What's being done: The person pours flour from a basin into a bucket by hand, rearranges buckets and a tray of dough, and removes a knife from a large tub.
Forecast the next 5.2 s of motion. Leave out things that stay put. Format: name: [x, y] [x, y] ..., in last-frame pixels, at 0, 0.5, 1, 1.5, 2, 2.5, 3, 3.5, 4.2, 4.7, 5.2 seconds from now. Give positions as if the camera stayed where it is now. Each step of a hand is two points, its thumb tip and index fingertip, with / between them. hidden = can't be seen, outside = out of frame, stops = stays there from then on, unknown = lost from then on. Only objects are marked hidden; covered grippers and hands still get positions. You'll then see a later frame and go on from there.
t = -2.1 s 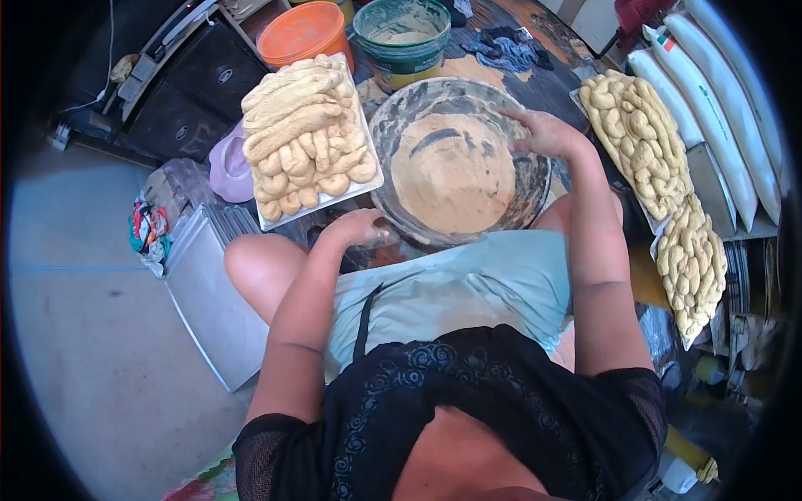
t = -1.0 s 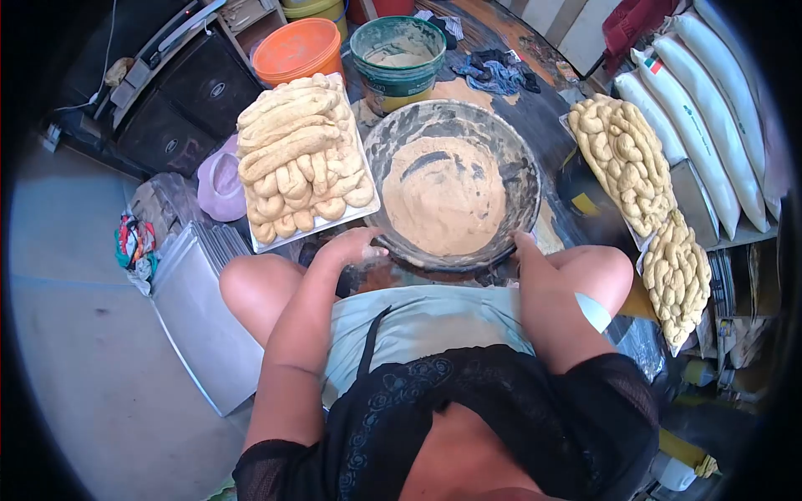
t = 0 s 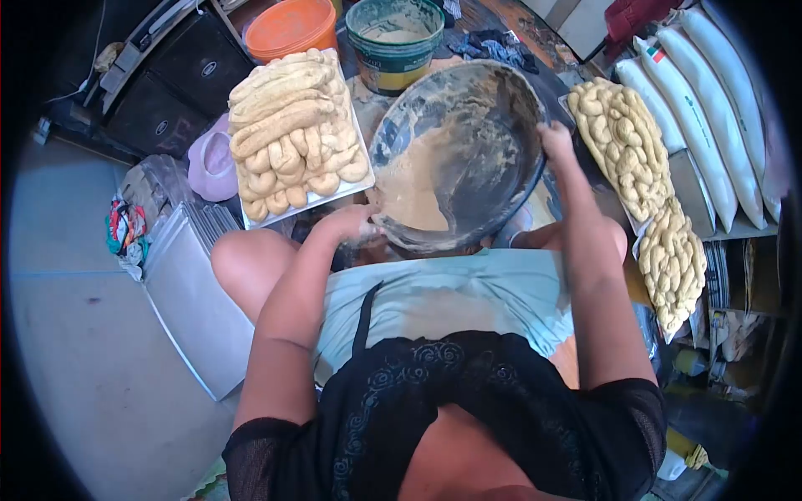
large black basin: [457, 155] [448, 157] [456, 158] [449, 158] [463, 158] [476, 156] [476, 161] [475, 154] [469, 116] [467, 114] [480, 142]
orange bucket stack: [292, 31] [292, 31] [292, 31] [292, 31] [292, 31] [292, 31] [292, 31] [292, 31] [301, 22] [280, 8] outside
left hand: [383, 233]/[380, 214] [381, 232]/[378, 210] [387, 234]/[378, 214] [409, 219]/[400, 212] [407, 227]/[402, 223] [425, 232]/[421, 228] [426, 234]/[425, 238] [400, 177]/[394, 162] [309, 44]/[306, 40] [293, 36]/[279, 33] outside
right hand: [534, 127]/[538, 126] [511, 139]/[510, 138] [525, 133]/[540, 124] [522, 143]/[529, 120] [544, 141]/[549, 135] [557, 140]/[566, 131] [558, 144]/[573, 136] [566, 142]/[577, 122] [549, 97]/[553, 75] [543, 92]/[547, 80] [539, 115]/[534, 99]

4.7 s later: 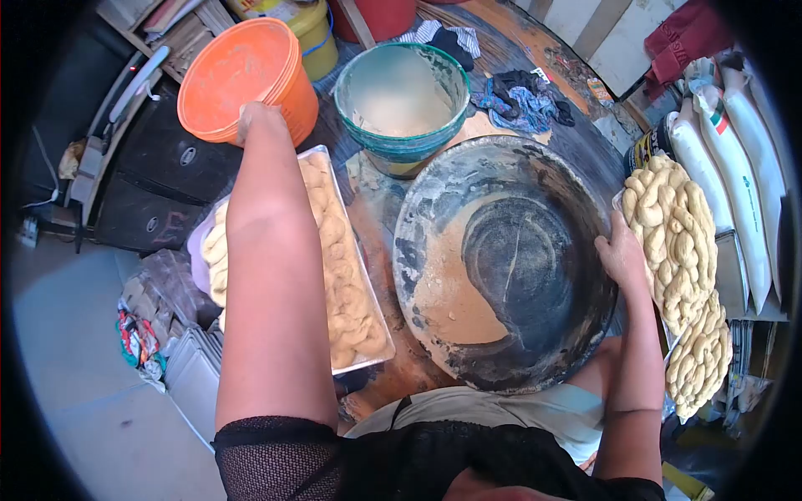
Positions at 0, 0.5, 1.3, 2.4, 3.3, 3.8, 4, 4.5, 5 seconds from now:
large black basin: [506, 264] [521, 323] [673, 268] [685, 464] [614, 432] [585, 395] [574, 375] outside [652, 313]
orange bucket stack: [247, 85] [188, 59] outside [502, 381] [512, 461] [512, 461] [512, 461] [512, 461] [491, 362]
left hand: [272, 119]/[255, 114] [155, 137]/[166, 119] outside [452, 355]/[444, 340] [384, 318]/[349, 274] [361, 299]/[338, 269] [365, 282]/[369, 274] [381, 323]/[380, 300] [464, 341]/[459, 332]
right hand: [607, 238]/[613, 212] [599, 287]/[596, 256] [708, 286]/[730, 250] unknown

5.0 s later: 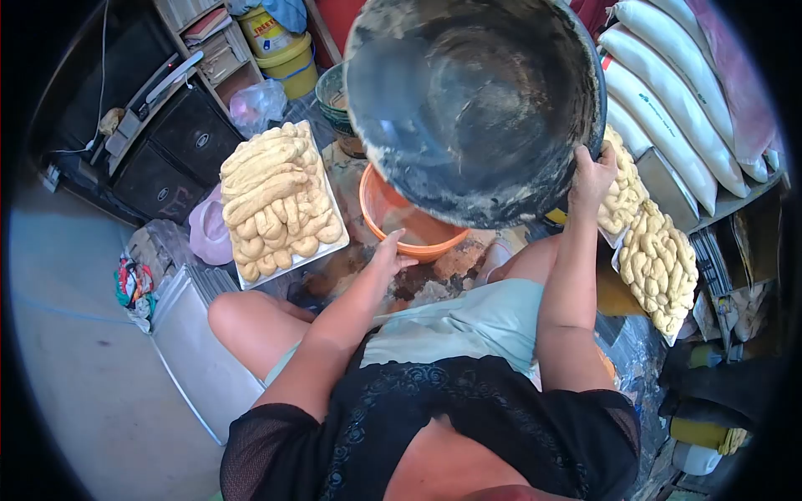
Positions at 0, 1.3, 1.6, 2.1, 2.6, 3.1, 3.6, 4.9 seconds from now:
large black basin: [474, 103] [486, 88] [475, 114] [470, 159] [459, 179] [445, 186] [439, 204] [452, 188]
orange bucket stack: [414, 213] [312, 46] [257, 44] [273, 93] [279, 102] stops
left hand: [402, 229]/[402, 236] [269, 108]/[278, 100] [251, 68]/[255, 68] [271, 90]/[276, 92] [317, 60]/[312, 65] [215, 215]/[204, 208] [224, 238]/[214, 233] [198, 224]/[191, 219]
right hand: [580, 147]/[584, 138] [534, 103]/[538, 105] [506, 100]/[510, 100] [489, 106]/[493, 103] [480, 123]/[484, 120] [461, 180]/[467, 169] [423, 268]/[421, 242] [377, 244]/[372, 235]

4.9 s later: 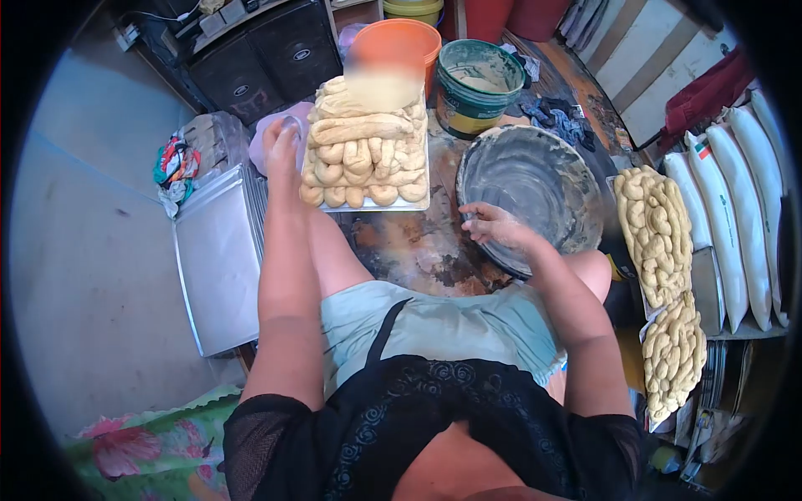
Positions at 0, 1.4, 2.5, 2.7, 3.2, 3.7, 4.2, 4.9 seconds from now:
left hand: [290, 126]/[281, 118] [319, 160]/[313, 152] [308, 151]/[283, 136] [321, 142]/[298, 127] [340, 138]/[316, 119] [343, 121]/[323, 106] [256, 126]/[254, 130] [317, 168]/[321, 157]
right hand: [468, 223]/[463, 212] [400, 164]/[403, 156] [383, 165]/[384, 133] [383, 165]/[382, 134] [454, 107]/[475, 91] [445, 132]/[457, 117] [438, 133]/[447, 119] [430, 120]/[432, 106]

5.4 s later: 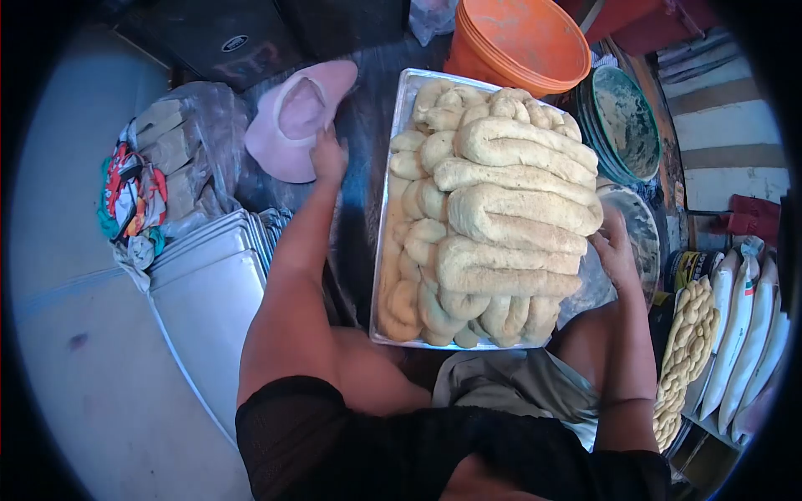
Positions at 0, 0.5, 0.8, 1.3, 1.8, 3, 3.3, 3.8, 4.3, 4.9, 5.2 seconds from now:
orange bucket stack: [519, 45] [519, 45] [519, 45] [519, 45] [519, 45] [468, 9] outside [265, 108] [287, 113] stops
pink sun hat: [298, 120] [104, 141] [127, 197] [137, 187] stops
left hand: [342, 141]/[330, 125] [84, 231]/[65, 239] [135, 257]/[125, 268] [384, 293]/[289, 260] [384, 217]/[334, 178] [322, 221]/[265, 188] [313, 221]/[251, 192] [278, 223]/[214, 205] [282, 233]/[221, 214] [344, 211]/[293, 177] [358, 206]/[308, 169]
right hand: [590, 232]/[597, 204] [607, 264]/[618, 232] [614, 290]/[631, 260] [647, 183]/[626, 191] [640, 166]/[644, 175] [534, 27]/[531, 25] outside [316, 119]/[323, 119] outside [616, 202]/[618, 180] [609, 212]/[617, 178]

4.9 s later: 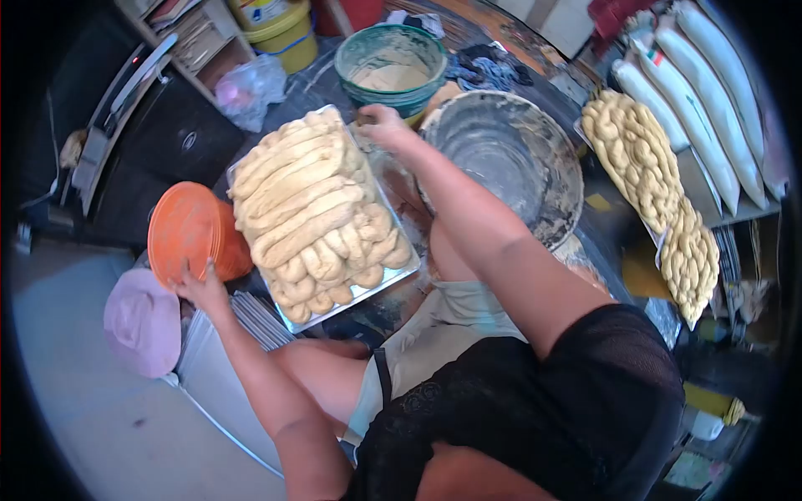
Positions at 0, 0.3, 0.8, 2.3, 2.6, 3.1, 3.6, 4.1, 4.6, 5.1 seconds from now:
green bucket stack: [391, 71] [391, 71] [391, 71] [549, 53] [559, 59] [563, 65] [563, 65] [552, 67] [547, 71] [471, 32]
left hand: [208, 262]/[182, 261] [213, 256]/[187, 255] [213, 254]/[189, 252] [216, 284]/[189, 283] [233, 267]/[202, 258] [212, 286]/[188, 291] [205, 263]/[189, 258] [208, 271]/[204, 270] [216, 293]/[210, 291] [208, 267]/[201, 272]
right hand: [356, 130]/[362, 113] [350, 142]/[348, 116] [362, 131]/[365, 110] [549, 62]/[546, 64] [553, 69]/[547, 81] [429, 32]/[421, 33] [428, 70]/[423, 77] [564, 68]/[559, 77] [554, 81]/[549, 84] [494, 28]/[491, 31]

